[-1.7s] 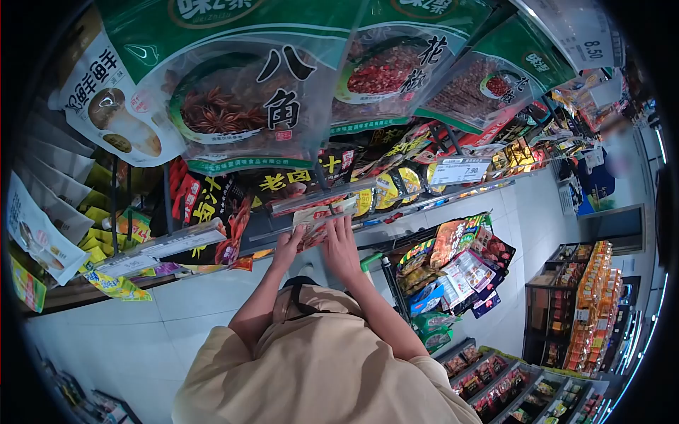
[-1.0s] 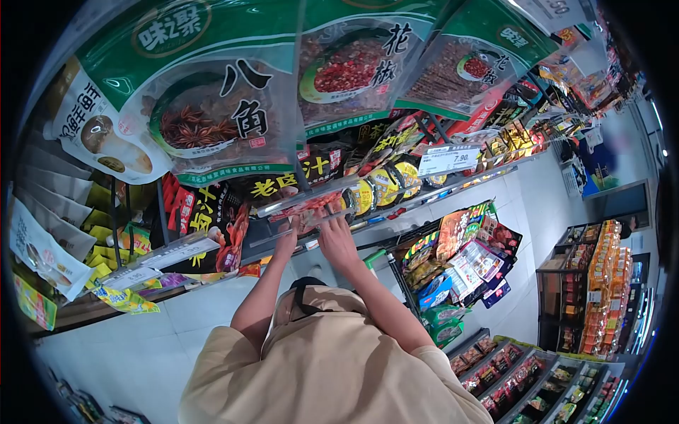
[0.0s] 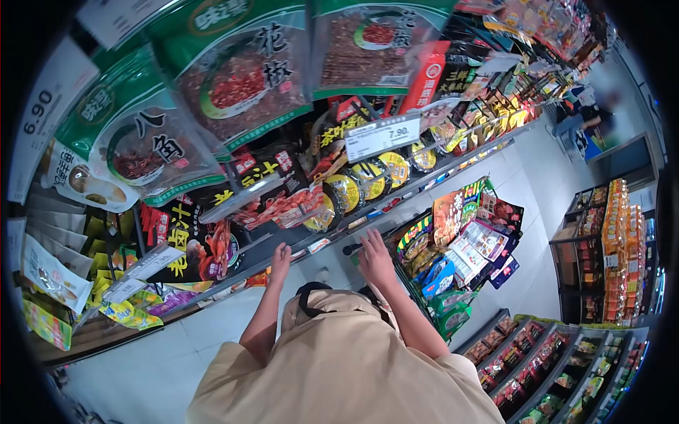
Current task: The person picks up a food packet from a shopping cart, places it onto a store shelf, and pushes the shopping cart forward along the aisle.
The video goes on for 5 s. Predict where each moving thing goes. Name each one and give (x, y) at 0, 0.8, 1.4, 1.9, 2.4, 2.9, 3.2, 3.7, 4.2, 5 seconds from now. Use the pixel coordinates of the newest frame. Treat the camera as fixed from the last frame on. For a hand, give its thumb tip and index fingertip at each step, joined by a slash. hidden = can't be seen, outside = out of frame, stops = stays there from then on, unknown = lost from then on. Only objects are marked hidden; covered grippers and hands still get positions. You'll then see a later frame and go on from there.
green-trimmed shopping cart: (451, 252) (464, 255) (468, 256) (473, 255) (479, 251) (484, 249) (487, 245) (485, 245) (486, 244) (488, 239)
left hand: (287, 246)/(283, 243) (388, 243)/(385, 236) (394, 241)/(387, 238) (400, 241)/(394, 240) (406, 238)/(401, 233) (419, 237)/(405, 233) (423, 232)/(413, 235) (416, 230)/(410, 232) (419, 230)/(412, 234) (420, 225)/(414, 227)
right hand: (362, 253)/(363, 236) (418, 296)/(420, 288) (430, 296)/(426, 294) (435, 295)/(433, 294) (440, 301)/(445, 296) (451, 289)/(449, 297) (451, 290)/(452, 289) (455, 285)/(453, 287) (454, 285)/(453, 288) (459, 283)/(459, 282)

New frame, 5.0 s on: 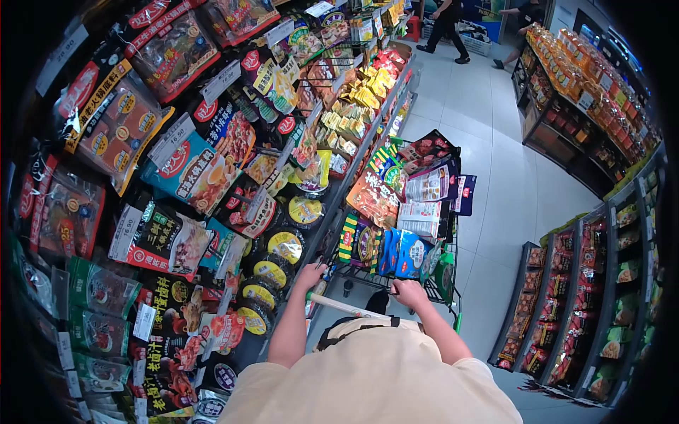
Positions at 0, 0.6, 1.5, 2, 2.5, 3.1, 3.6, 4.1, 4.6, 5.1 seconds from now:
green-trimmed shopping cart: (403, 223) (404, 219) (406, 212) (407, 204) (410, 196) (412, 185) (413, 177) (414, 175) (415, 172) (416, 168)
left hand: (324, 265)/(325, 268) (326, 262)/(325, 267) (330, 254)/(326, 259) (333, 248)/(329, 253) (337, 239)/(334, 245) (342, 227)/(338, 232) (346, 217)/(342, 222) (346, 218)/(344, 223) (346, 214)/(345, 219) (350, 211)/(347, 216)
right hand: (397, 291)/(397, 290) (389, 284)/(398, 288) (392, 276)/(401, 281) (395, 269)/(404, 273) (399, 259)/(407, 263) (404, 244)/(411, 249) (408, 235)/(415, 241) (408, 230)/(415, 236) (408, 229)/(416, 234) (410, 224)/(417, 228)

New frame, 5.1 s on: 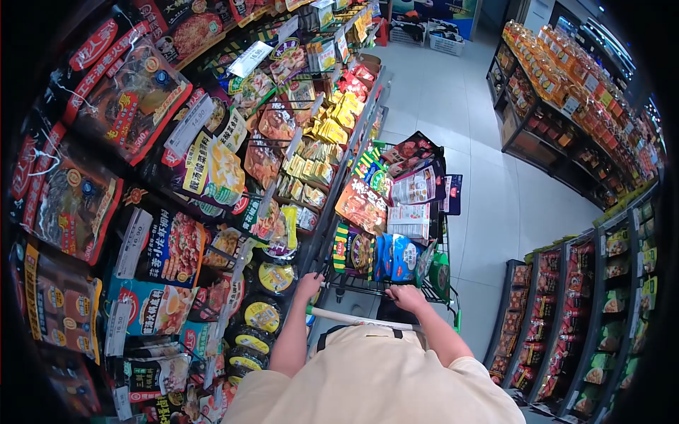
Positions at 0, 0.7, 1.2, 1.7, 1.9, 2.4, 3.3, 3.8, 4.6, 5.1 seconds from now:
green-trimmed shopping cart: (393, 224) (394, 221) (394, 222) (394, 221) (395, 218) (395, 213) (398, 196) (401, 186) (412, 173) (415, 167)
left hand: (323, 276)/(321, 278) (323, 273)/(321, 276) (324, 273)/(321, 276) (325, 272)/(320, 274) (325, 271)/(321, 274) (326, 266)/(323, 269) (332, 250)/(328, 253) (339, 242)/(334, 246) (353, 227)/(350, 232) (355, 218)/(352, 223)
right hand: (388, 293)/(396, 295) (390, 290)/(397, 293) (389, 291)/(395, 293) (389, 288)/(396, 291) (390, 286)/(397, 288) (393, 281)/(399, 283) (399, 261)/(403, 263) (405, 248)/(410, 252) (420, 230)/(424, 234) (421, 223)/(425, 227)

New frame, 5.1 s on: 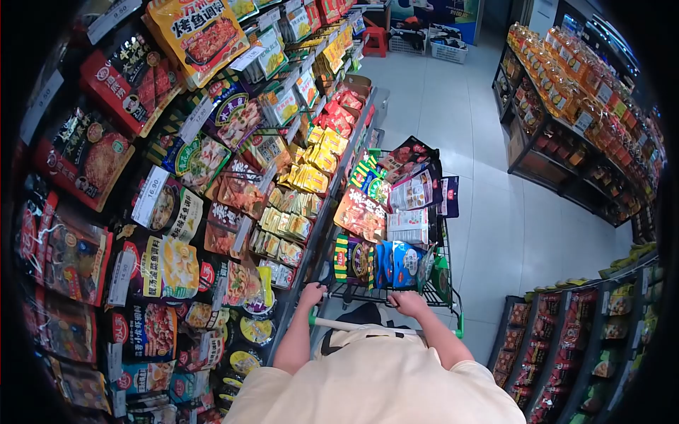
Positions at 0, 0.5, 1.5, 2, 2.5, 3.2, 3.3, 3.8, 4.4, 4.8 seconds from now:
green-trimmed shopping cart: (392, 230) (395, 219) (400, 202) (407, 188) (414, 178) (413, 179) (413, 180) (408, 185) stops
left hand: (325, 286)/(323, 289) (326, 270)/(326, 273) (330, 246)/(330, 250) (341, 235)/(340, 240) (351, 222)/(351, 227) (350, 225)/(350, 229) (350, 226)/(349, 231) (347, 231)/(347, 235) stops
right hand: (391, 299)/(396, 301) (390, 284)/(396, 287) (391, 265)/(398, 268) (405, 252)/(409, 253) (414, 235)/(420, 239) stops

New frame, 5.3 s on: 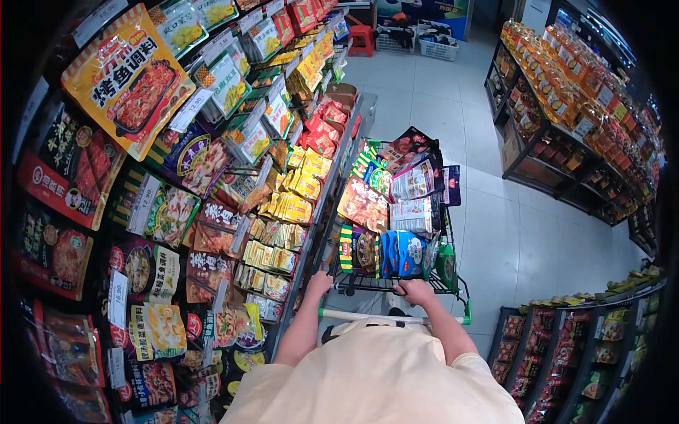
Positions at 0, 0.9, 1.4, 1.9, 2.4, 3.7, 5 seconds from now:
green-trimmed shopping cart: (395, 220) (395, 220) (396, 220) (396, 219) (396, 218) (400, 205) (402, 186)
left hand: (331, 276)/(328, 278) (335, 272)/(327, 279) (335, 273)/(327, 278) (336, 277)/(327, 278) (334, 274)/(327, 276) (336, 259)/(331, 261) (344, 238)/(338, 245)
right hand: (395, 287)/(403, 290) (397, 286)/(403, 289) (398, 285)/(404, 289) (398, 285)/(403, 288) (397, 283)/(403, 286) (400, 268)/(406, 271) (406, 245)/(412, 248)

